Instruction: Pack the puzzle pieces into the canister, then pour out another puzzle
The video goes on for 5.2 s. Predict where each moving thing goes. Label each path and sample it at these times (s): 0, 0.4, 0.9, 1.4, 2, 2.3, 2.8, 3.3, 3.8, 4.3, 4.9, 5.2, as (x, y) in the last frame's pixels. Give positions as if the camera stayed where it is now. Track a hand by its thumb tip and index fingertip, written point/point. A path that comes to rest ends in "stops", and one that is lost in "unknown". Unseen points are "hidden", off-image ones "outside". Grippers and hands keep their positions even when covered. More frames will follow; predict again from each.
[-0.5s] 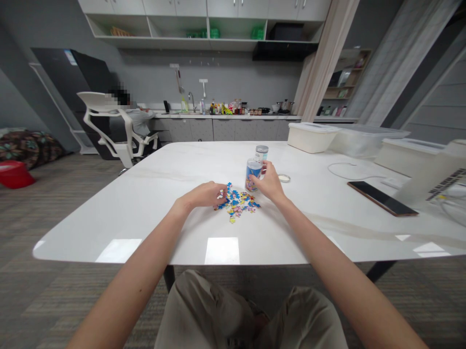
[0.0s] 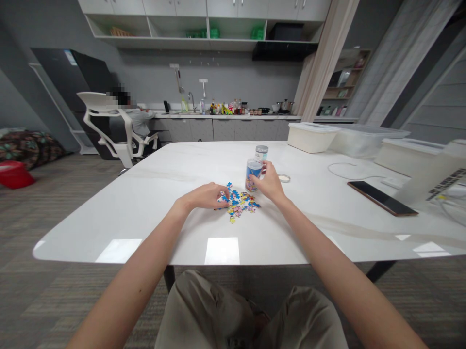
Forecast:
blue puzzle canister: (253, 175) (254, 175) (244, 179) (245, 176) (255, 175) (255, 175) (255, 175) (255, 175) (249, 174) (244, 182) (251, 172) (253, 171)
small colorful puzzle piece: (224, 198) (228, 196) (232, 177) hidden hidden hidden hidden hidden hidden hidden hidden hidden
small colorful puzzle piece: hidden hidden hidden hidden hidden hidden (223, 198) (227, 200) (232, 185) (233, 180) hidden hidden
left hand: (229, 204)/(228, 202) (230, 198)/(228, 204) (230, 178)/(232, 178) (224, 180)/(224, 179) (223, 205)/(224, 205) (226, 205)/(225, 203) (227, 205)/(228, 202) (230, 205)/(229, 202) (231, 186)/(228, 186) (229, 183)/(232, 182) (223, 185)/(226, 185) (221, 206)/(213, 206)
right hand: (251, 176)/(259, 162) (251, 176)/(259, 162) (245, 188)/(239, 172) (245, 182)/(247, 164) (252, 176)/(260, 162) (253, 176)/(260, 163) (253, 176)/(260, 163) (253, 176)/(260, 162) (248, 181)/(247, 166) (246, 189)/(237, 175) (250, 172)/(259, 159) (252, 171)/(261, 159)

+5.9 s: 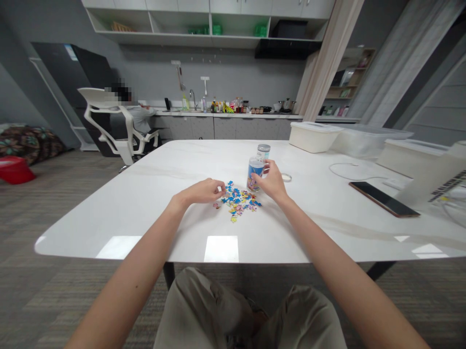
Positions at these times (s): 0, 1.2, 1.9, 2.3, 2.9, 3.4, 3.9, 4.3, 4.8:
blue puzzle canister: (255, 174) (256, 173) (254, 173) (244, 175) (244, 178) (254, 171) stops
small colorful puzzle piece: (224, 193) (224, 192) (224, 186) (227, 174) (232, 181) hidden hidden hidden hidden
left hand: (223, 194)/(225, 197) (225, 193)/(223, 198) (223, 188)/(225, 187) (222, 175)/(224, 174) (229, 184)/(231, 183) (215, 193)/(211, 195) (218, 210)/(215, 206) stops
right hand: (253, 174)/(261, 161) (253, 175)/(261, 162) (252, 175)/(260, 162) (247, 183)/(243, 168) (244, 187)/(239, 171) (253, 172)/(260, 157) stops

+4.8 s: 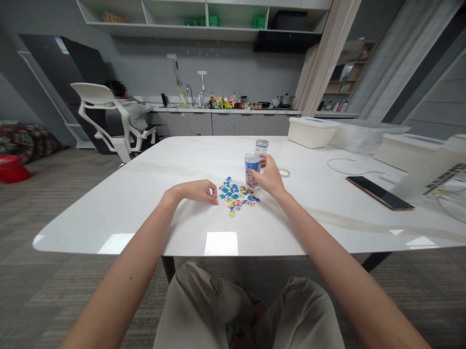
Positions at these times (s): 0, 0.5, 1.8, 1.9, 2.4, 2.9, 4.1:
left hand: (218, 204)/(213, 201) (217, 199)/(216, 200) (222, 176)/(225, 171) (224, 184)/(224, 184) (220, 199)/(224, 195) (220, 198)/(222, 195) (223, 192)/(224, 194)
right hand: (250, 170)/(258, 156) (250, 170)/(257, 156) (246, 169)/(254, 154) (249, 166)/(260, 154) (253, 164)/(265, 150) (253, 201)/(256, 197) (243, 192)/(238, 193)

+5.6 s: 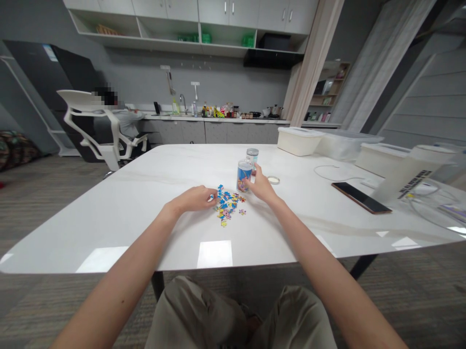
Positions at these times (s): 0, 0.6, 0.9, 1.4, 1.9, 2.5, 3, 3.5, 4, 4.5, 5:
blue puzzle canister: (244, 176) (245, 177) (245, 177) (246, 177) (236, 178) (234, 183) (244, 177) stops
small colorful puzzle piece: hidden hidden (215, 204) (215, 201) (221, 185) (222, 181) hidden hidden hidden hidden hidden
left hand: (215, 200)/(215, 202) (212, 208)/(217, 204) (213, 209)/(218, 205) (212, 207)/(215, 207) (220, 183)/(216, 185) (219, 185)/(222, 180) (222, 215)/(216, 209) (213, 209)/(218, 207) (211, 209)/(217, 206) (215, 209)/(219, 206) (215, 202)/(218, 206)
right hand: (243, 179)/(250, 162) (244, 180)/(250, 168) (243, 180)/(250, 169) (244, 180)/(249, 169) (238, 186)/(236, 171) (236, 191)/(230, 176) (244, 179)/(249, 174) (252, 169)/(251, 168) (230, 207)/(226, 207) (230, 209)/(225, 206) (232, 204)/(230, 205)

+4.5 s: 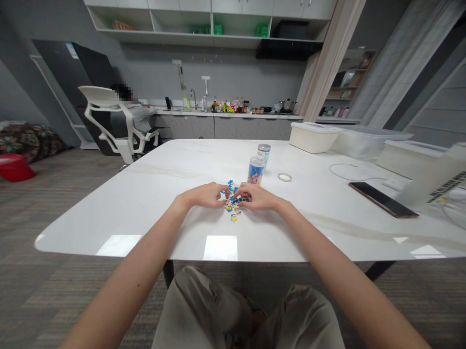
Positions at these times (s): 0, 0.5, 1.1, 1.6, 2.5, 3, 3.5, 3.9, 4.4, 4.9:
small colorful puzzle piece: hidden (240, 197) (235, 192) (236, 190) (262, 157) hidden hidden hidden hidden hidden
left hand: (225, 204)/(228, 200) (225, 197)/(228, 201) (225, 196)/(222, 195) (223, 202)/(214, 201) (229, 198)/(219, 201) (229, 199)/(220, 201) (231, 203)/(219, 203) (230, 205)/(219, 203) (222, 204)/(226, 202) (220, 205)/(223, 204)
right hand: (240, 204)/(235, 201) (242, 199)/(240, 200) (236, 192)/(237, 198) (239, 189)/(235, 191) (268, 158)/(262, 157) (261, 163)/(257, 157) (246, 183)/(244, 186) (234, 205)/(231, 200) (235, 206)/(232, 205) (238, 207)/(236, 205)

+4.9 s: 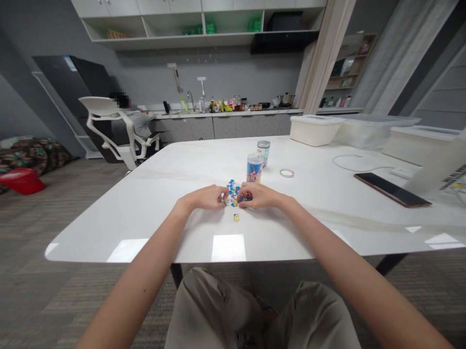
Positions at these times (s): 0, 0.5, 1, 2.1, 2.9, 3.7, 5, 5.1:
small colorful puzzle piece: (226, 198) (234, 194) (264, 153) hidden hidden hidden hidden hidden
small yellow puzzle piece: (237, 218) (237, 218) (237, 218) (239, 215) (243, 209) (240, 180) hidden hidden
left hand: (222, 205)/(225, 204) (234, 196)/(232, 199) (236, 197)/(226, 202) (238, 217)/(226, 209) (239, 209)/(241, 209) (236, 195)/(234, 192) (217, 192)/(219, 190) (219, 193)/(222, 190)
right hand: (240, 206)/(238, 204) (236, 196)/(237, 198) (265, 154)/(264, 158) (252, 211)/(252, 204) (247, 210)/(244, 205) (243, 180)/(241, 183) (246, 200)/(244, 193) (247, 204)/(245, 194)

